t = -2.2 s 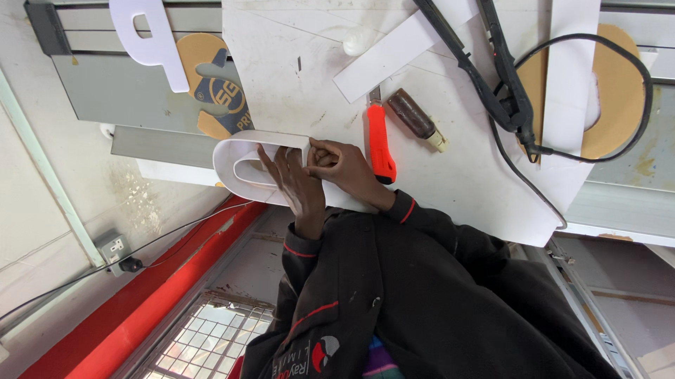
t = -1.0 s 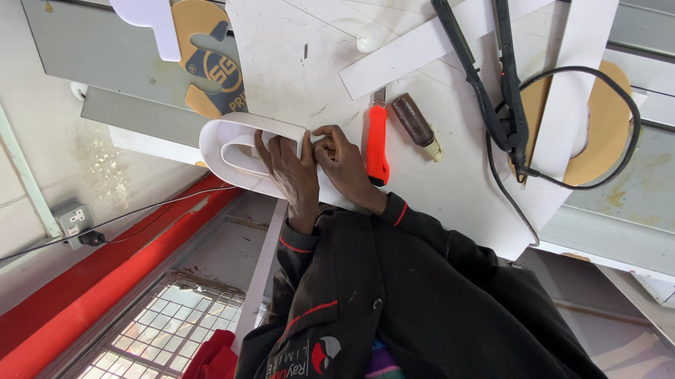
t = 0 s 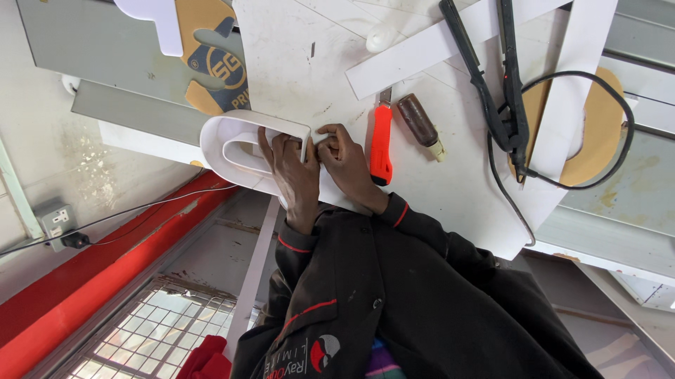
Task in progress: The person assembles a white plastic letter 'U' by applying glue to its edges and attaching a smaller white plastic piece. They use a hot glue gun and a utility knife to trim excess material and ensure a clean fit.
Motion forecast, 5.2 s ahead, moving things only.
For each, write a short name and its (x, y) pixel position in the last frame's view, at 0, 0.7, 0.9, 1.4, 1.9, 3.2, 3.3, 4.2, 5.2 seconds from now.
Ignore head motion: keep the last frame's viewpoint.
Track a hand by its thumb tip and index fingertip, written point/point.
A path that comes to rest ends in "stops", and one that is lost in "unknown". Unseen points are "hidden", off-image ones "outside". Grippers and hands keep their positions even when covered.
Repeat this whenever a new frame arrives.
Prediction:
white glue bottle: (378, 40) (378, 40) (378, 40) (351, 88) (293, 131) (295, 140) (293, 138) (316, 68) (311, 70)
white plastic channel letter: (253, 152) (252, 151) (253, 152) (268, 143) (274, 139) (270, 138) (273, 139) (263, 151) (256, 158)
left hand: (307, 139)/(301, 150) (310, 139)/(303, 146) (309, 140)/(299, 141) (320, 145)/(304, 139) (322, 143)/(310, 136) (321, 139)/(302, 121) (323, 138)/(305, 121) (317, 141)/(305, 136) (310, 141)/(305, 151)
right hand: (323, 147)/(319, 131) (390, 110)/(410, 87) (345, 86)/(376, 19) (334, 119)/(343, 97) (269, 151)/(269, 133) (288, 159)/(263, 146) (287, 157)/(258, 145) (318, 91)/(306, 43) (393, 194)/(401, 176)

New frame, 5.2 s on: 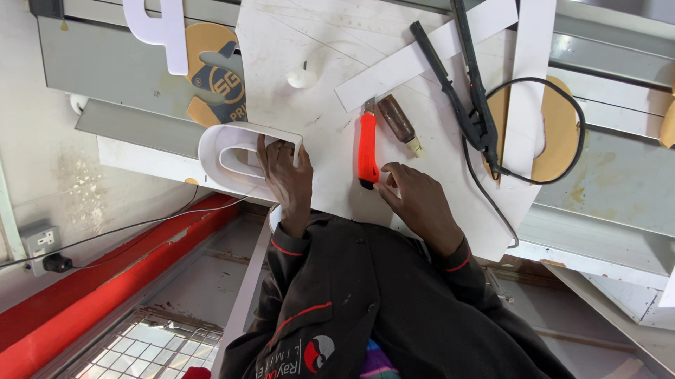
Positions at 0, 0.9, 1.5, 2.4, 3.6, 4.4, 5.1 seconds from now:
brown spray bottle: (399, 122) (398, 103) (326, 132) (312, 136) hidden (392, 143) (392, 143)
white plastic channel letter: (248, 161) (245, 162) (258, 157) (259, 153) (257, 154) (246, 160) (243, 160)
right hand: (376, 188)/(384, 173) (388, 119)/(402, 79) (322, 133)/(312, 125) (279, 138)/(305, 143) (368, 81)/(401, 82) (290, 136)/(311, 151) (287, 142)/(297, 143)

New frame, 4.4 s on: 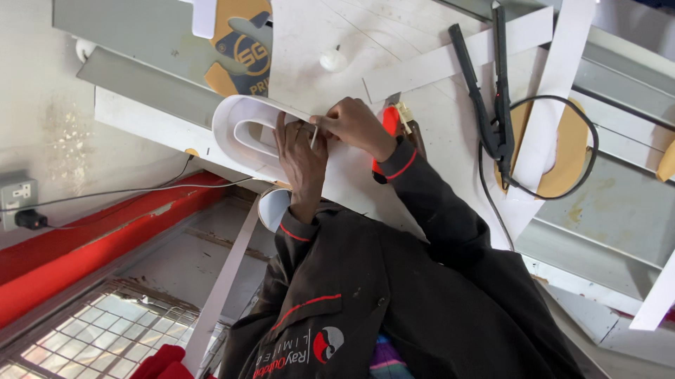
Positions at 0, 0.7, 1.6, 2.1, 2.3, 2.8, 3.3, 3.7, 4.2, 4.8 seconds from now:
white glue bottle: (333, 60) (333, 60) (333, 60) (333, 60) (333, 60) (333, 60) (333, 60) (333, 60) (330, 96) (315, 115)
left hand: (321, 133)/(313, 139) (321, 132)/(312, 139) (314, 141)/(305, 135) (314, 143)/(307, 142) (317, 145)/(308, 142) (315, 150)/(306, 151) (308, 151)/(307, 164) (307, 155)/(306, 164) (314, 156)/(310, 173) (318, 151)/(306, 159)
right hand: (312, 118)/(330, 138) (308, 125)/(315, 127) (313, 122)/(315, 125) (311, 123)/(314, 127) (312, 124)/(318, 126) (310, 125)/(316, 127) (306, 128)/(312, 128) (312, 90)/(337, 72) (297, 108)/(316, 90) (292, 126)/(295, 112)

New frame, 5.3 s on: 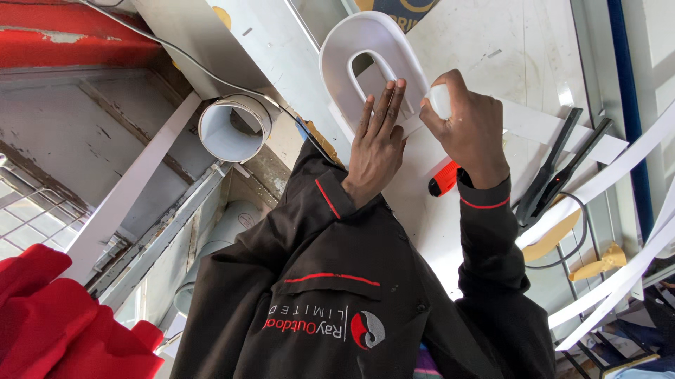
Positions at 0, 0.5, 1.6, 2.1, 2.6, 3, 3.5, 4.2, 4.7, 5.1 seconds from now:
white glue bottle: (441, 101) (440, 107) (510, 77) stops
brown spray bottle: hidden hidden (491, 189) (494, 161) (469, 133) (461, 125) (461, 128) (494, 224) stops
red utility knife: (445, 178) (445, 178) (445, 178) (445, 178) (445, 178) (445, 178) (445, 178) (445, 178) (445, 178) (472, 165)
left hand: (406, 132)/(395, 132) (405, 133)/(395, 133) (409, 132)/(397, 133) (409, 131)/(398, 130) (410, 132)/(398, 131) (411, 133)/(399, 132) (410, 133)/(399, 131) (410, 131)/(398, 131) (387, 154)/(393, 126) (380, 160)/(379, 136)
right hand: (422, 102)/(440, 89) (421, 106)/(440, 98) (464, 187)/(472, 179) (462, 146)/(468, 148) (434, 115)/(444, 123) (458, 102)/(456, 94) (452, 107)/(464, 98) (506, 207)/(515, 209) (475, 203)/(482, 200) (439, 186)/(462, 177)

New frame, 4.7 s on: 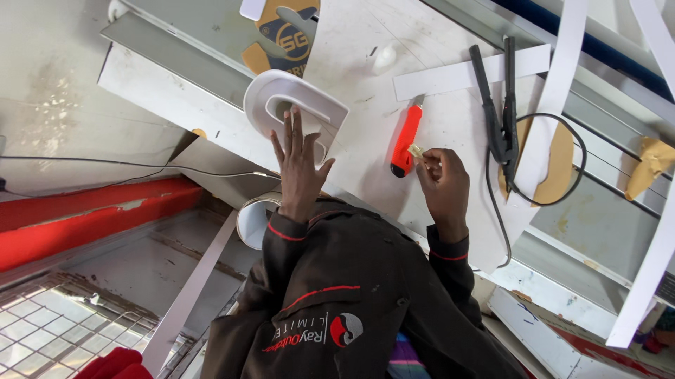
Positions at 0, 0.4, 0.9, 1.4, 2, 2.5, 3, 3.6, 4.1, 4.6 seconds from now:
red utility knife: (406, 139) (407, 135) (389, 157) (356, 157) (353, 154) (350, 155) (350, 155) (349, 154) (347, 151) (381, 144)
left hand: (333, 161)/(319, 137) (323, 166)/(309, 148) (326, 166)/(316, 165) (328, 156)/(320, 157) (328, 157)/(324, 155) (327, 157)/(325, 155) (329, 157)/(323, 156) (330, 158)/(324, 156) (328, 157)/(322, 154) (340, 154)/(316, 146)
right hand: (416, 159)/(425, 155) (390, 165)/(408, 149) (384, 171)/(372, 149) (346, 160)/(356, 160) (343, 158)/(355, 157) (344, 160)/(354, 159) (346, 161)/(354, 158) (348, 160)/(353, 152) (352, 160)/(355, 143) (374, 155)/(387, 143)

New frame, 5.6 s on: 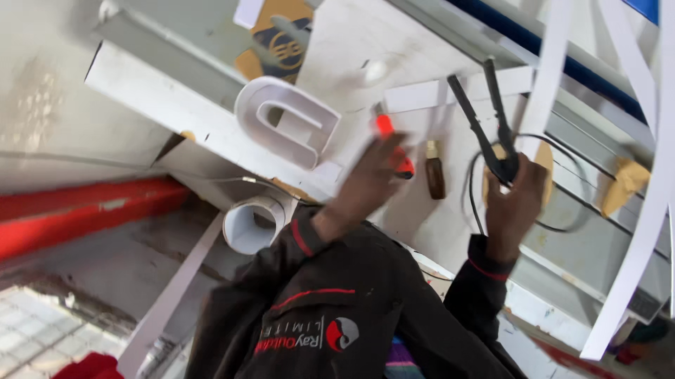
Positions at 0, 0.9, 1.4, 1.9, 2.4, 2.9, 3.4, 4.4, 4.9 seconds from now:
black flat iron: (493, 139) (419, 147) (366, 126) (338, 124) (334, 124) (337, 125) (337, 127) (340, 132) (349, 127)
left hand: (410, 184)/(404, 136) (434, 184)/(437, 119) (327, 159)/(302, 109) (329, 151)/(307, 112) (333, 145)/(306, 110) (334, 143)/(307, 114) (333, 143)/(307, 113) (334, 144)/(309, 114) (327, 148)/(306, 108)
right hand: (487, 173)/(518, 155) (391, 154)/(400, 140) (348, 138)/(351, 129) (319, 133)/(324, 131) (313, 127)/(322, 129) (312, 129)/(322, 130) (313, 131)/(324, 131) (317, 135)/(329, 134) (329, 135)/(338, 122)

